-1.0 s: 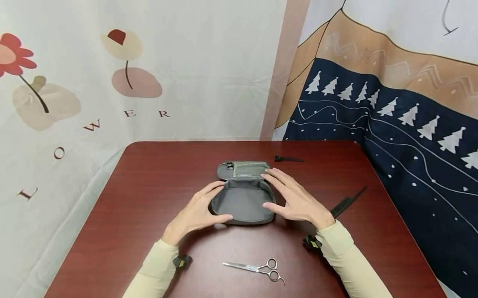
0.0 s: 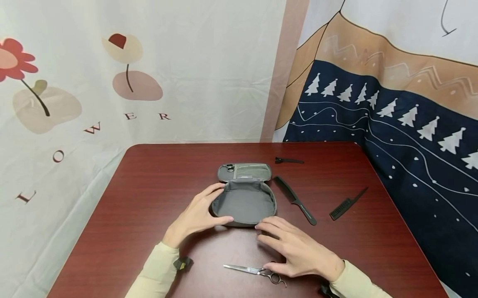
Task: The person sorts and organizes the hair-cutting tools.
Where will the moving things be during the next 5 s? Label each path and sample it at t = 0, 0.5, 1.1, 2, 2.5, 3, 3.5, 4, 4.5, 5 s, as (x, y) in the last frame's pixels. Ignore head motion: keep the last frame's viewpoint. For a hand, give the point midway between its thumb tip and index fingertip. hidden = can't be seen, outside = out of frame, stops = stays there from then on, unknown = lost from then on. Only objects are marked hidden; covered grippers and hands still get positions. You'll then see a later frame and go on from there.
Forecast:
silver hair-cutting scissors: (256, 272) (256, 272) (256, 270) (257, 269) (257, 266) (258, 263) (258, 263) (260, 258) (266, 227) (269, 196)
right hand: (253, 254) (255, 267) (258, 271) (260, 267) (260, 266) (256, 265) (257, 263) (260, 258) (267, 229) (270, 202)

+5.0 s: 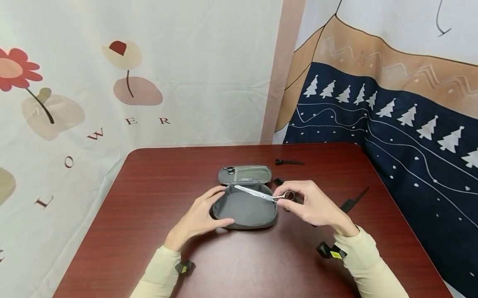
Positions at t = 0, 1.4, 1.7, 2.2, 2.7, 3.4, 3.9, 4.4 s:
silver hair-cutting scissors: (269, 198) (265, 178) (265, 178) (264, 174) (263, 174) (256, 178) (256, 178) (250, 178)
left hand: (222, 207) (224, 201) (228, 189) (235, 172) (240, 171) (246, 178) (245, 178) (240, 175)
right hand: (270, 204) (267, 184) (266, 184) (266, 182) (263, 182) (257, 186) stops

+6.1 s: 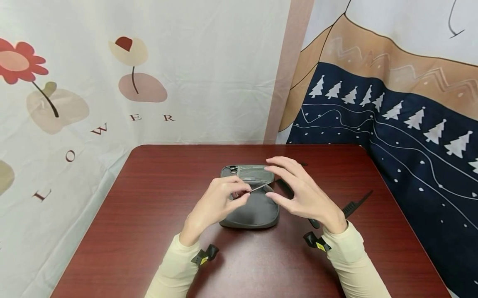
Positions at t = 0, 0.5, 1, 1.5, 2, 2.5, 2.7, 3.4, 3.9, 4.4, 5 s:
silver hair-cutting scissors: (247, 192) (247, 197) (249, 199) (249, 198) (250, 196) (251, 192) (252, 186) (257, 170) (258, 172) stops
left hand: (243, 195) (244, 200) (244, 202) (244, 202) (247, 198) (247, 184) (245, 181) (241, 175) (240, 174) (238, 178) (238, 181)
right hand: (260, 184) (257, 195) (255, 197) (256, 197) (257, 193) (261, 187) (263, 183) (272, 171) (272, 173) stops

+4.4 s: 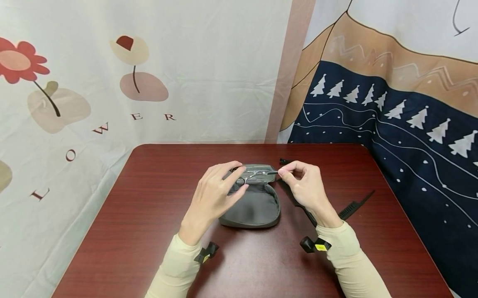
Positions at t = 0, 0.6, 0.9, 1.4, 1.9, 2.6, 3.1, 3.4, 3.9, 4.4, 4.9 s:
silver hair-cutting scissors: (258, 173) (257, 174) (256, 175) (255, 175) (255, 175) (252, 174) (244, 171) (239, 171) (229, 174) (221, 178) (218, 176)
left hand: (239, 178) (238, 181) (236, 181) (235, 182) (235, 182) (231, 181) (224, 178) (218, 178) (211, 182) (204, 185) (202, 183)
right hand: (273, 173) (271, 174) (269, 175) (269, 175) (267, 170) (269, 164) (272, 170) (273, 176) (269, 184) (264, 192) (264, 195)

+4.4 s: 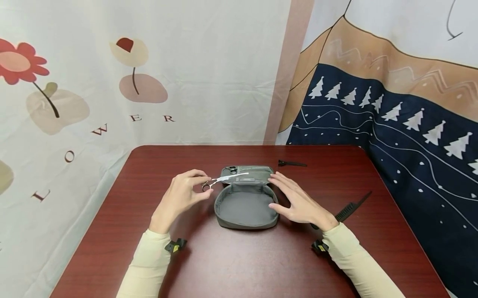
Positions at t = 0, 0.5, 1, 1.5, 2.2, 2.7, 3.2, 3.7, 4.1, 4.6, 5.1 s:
silver hair-cutting scissors: (220, 179) (217, 177) (210, 176) (208, 177) (210, 178) (213, 177) (221, 176) (227, 176) (230, 176) (234, 176) (236, 177)
left hand: (203, 186) (201, 184) (195, 182) (192, 182) (195, 182) (199, 179) (206, 179) (215, 178) (219, 178) (224, 177) (229, 177)

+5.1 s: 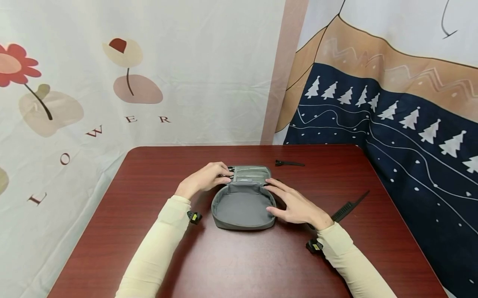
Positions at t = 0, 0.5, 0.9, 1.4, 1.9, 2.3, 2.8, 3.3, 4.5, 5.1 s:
left hand: (226, 178) (226, 178) (226, 177) (227, 178) (227, 178) (228, 178) (227, 177) (225, 175) (222, 207) (221, 207)

